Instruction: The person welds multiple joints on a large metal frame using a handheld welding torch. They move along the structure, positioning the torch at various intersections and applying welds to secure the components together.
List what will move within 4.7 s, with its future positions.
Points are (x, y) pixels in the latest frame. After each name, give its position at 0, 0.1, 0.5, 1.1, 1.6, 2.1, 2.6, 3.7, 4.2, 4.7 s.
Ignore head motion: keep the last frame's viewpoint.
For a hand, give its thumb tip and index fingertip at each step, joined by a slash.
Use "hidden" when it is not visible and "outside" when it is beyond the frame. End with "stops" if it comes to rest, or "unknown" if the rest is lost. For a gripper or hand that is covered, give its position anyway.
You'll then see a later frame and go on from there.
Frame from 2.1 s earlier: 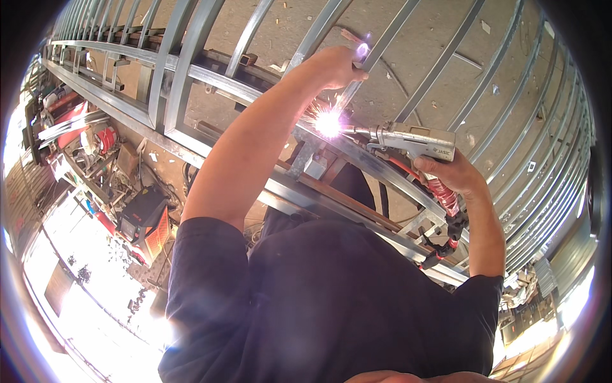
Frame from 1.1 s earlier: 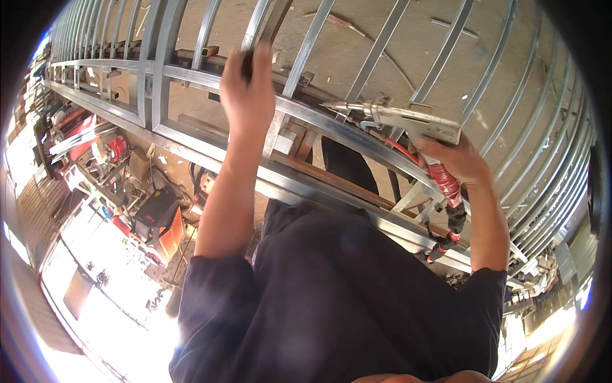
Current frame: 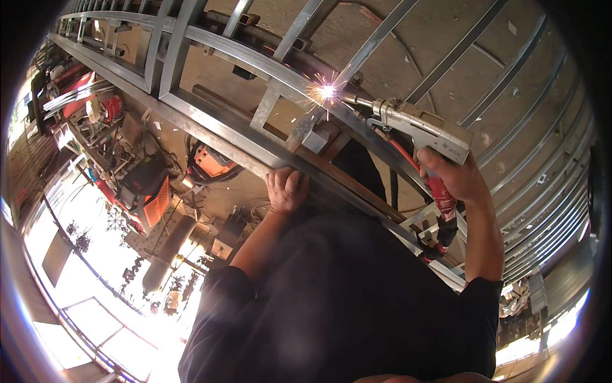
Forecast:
handheld laser welding torch with red grip: (428, 131) (429, 131) (431, 133) (438, 169) (373, 198) (375, 229) (295, 168) (290, 150) (300, 157) (335, 184)
left hand: (304, 175)/(299, 171) (305, 175)/(301, 171) (306, 176)/(302, 171) (309, 177)/(302, 173) (308, 169)/(300, 155) (292, 127)/(270, 99) (300, 131)/(269, 90) stops
right hand: (420, 151)/(417, 145) (420, 153)/(418, 146) (418, 153)/(417, 147) (430, 197)/(436, 167) (356, 229)/(381, 187) (349, 244)/(387, 215) (297, 190)/(301, 152) (294, 165)/(295, 132) (303, 178)/(303, 138) (333, 201)/(341, 170)

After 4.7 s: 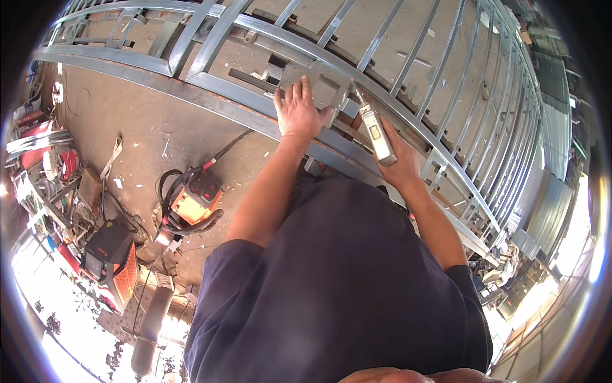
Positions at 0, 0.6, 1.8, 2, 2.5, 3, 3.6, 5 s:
handheld laser welding torch with red grip: (377, 134) (372, 133) (399, 139) (373, 111) (363, 103) (361, 103) (363, 105) (390, 127)
left hand: (330, 110)/(302, 76) (330, 108)/(302, 75) (246, 104)/(228, 107) (234, 110)/(233, 117) (234, 114)/(234, 132) stops
right hand: (375, 155)/(383, 117) (372, 152)/(380, 114) (399, 167)/(396, 137) (376, 139)/(366, 122) (365, 127)/(353, 118) (363, 129)/(355, 121) (365, 131)/(358, 124) (396, 151)/(390, 144)

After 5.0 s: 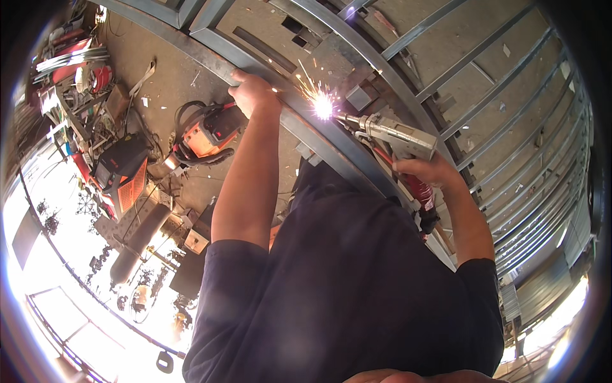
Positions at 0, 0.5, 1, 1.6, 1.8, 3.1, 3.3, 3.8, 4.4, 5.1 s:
handheld laser welding torch with red grip: (402, 137) (405, 141) (505, 202) (482, 136) (479, 133) (477, 138) (478, 140) (490, 162) (485, 169) (486, 170)
left hand: (234, 72)/(240, 88) (233, 71)/(237, 87) (249, 56)/(226, 56) (432, 77)/(421, 62) (434, 78)/(420, 59) (433, 79)/(421, 61) (435, 79)/(423, 59) (455, 67)/(449, 45) (459, 110)/(450, 96) (457, 112)/(448, 95)
right hand: (395, 167)/(394, 156) (399, 171)/(396, 159) (492, 227)/(492, 213) (476, 162)/(470, 149) (474, 159)/(467, 145) (475, 164)/(465, 133) (476, 166)/(466, 135) (484, 187)/(478, 167) (482, 193)/(476, 177) (483, 193)/(477, 176)

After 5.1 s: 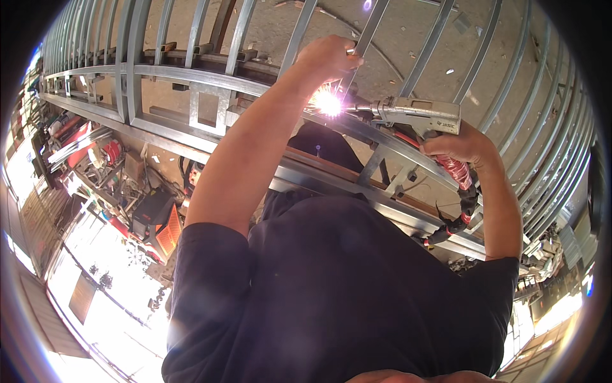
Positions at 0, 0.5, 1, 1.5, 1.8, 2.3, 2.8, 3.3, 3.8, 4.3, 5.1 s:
handheld laser welding torch with red grip: (424, 115) (426, 117) (451, 127) (459, 149) (458, 147) (459, 148) (461, 150) (484, 161) (447, 205) (463, 304) (537, 338)
left hand: (361, 65)/(349, 51) (357, 60)/(345, 52) (361, 51)/(347, 39) (406, 86)/(393, 76) (404, 87)/(392, 75) (403, 85)/(393, 76) (402, 84)/(391, 74) (402, 72)/(392, 58) (328, 187)/(327, 167) (328, 178)/(323, 156) (350, 173)/(335, 156)
right hand: (426, 148)/(418, 128) (430, 150)/(421, 127) (448, 162)/(442, 136) (462, 178)/(454, 157) (461, 176)/(453, 156) (463, 178)/(454, 154) (465, 179)/(456, 157) (479, 193)/(480, 174) (426, 227)/(435, 211) (441, 297)/(451, 294) (529, 355)/(535, 348)

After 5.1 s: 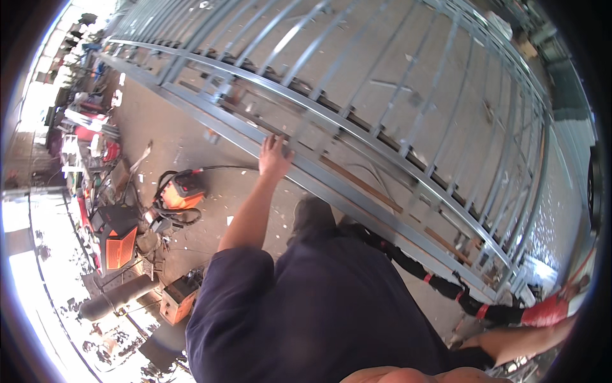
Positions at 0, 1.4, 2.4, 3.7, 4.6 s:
handheld laser welding torch with red grip: (577, 282) (427, 133) (424, 134) (429, 140) (395, 111)
left hand: (291, 153)/(281, 136) (385, 117)/(376, 117) (386, 116)/(377, 116) (385, 117)/(376, 115) (357, 96)/(347, 98)

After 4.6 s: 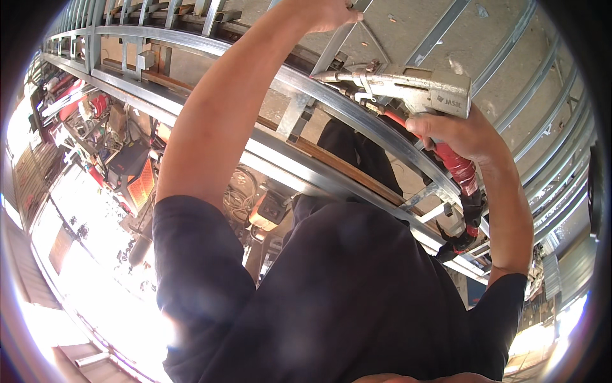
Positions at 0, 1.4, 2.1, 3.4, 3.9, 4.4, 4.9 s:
handheld laser welding torch with red grip: (426, 92) (432, 98) (493, 179) (486, 178) (487, 179) (498, 190) (497, 201)
left hand: (356, 16)/(337, 15) (355, 15)/(342, 14) (460, 82)/(444, 65) (455, 103)/(438, 93) (455, 102)/(438, 89) (455, 99)/(441, 82) (477, 141)/(466, 121)
right hand: (409, 125)/(406, 109) (416, 132)/(410, 113) (482, 207)/(483, 181) (479, 205)/(476, 176) (480, 207)/(477, 178) (487, 217)/(487, 189) (489, 226)/(489, 203)

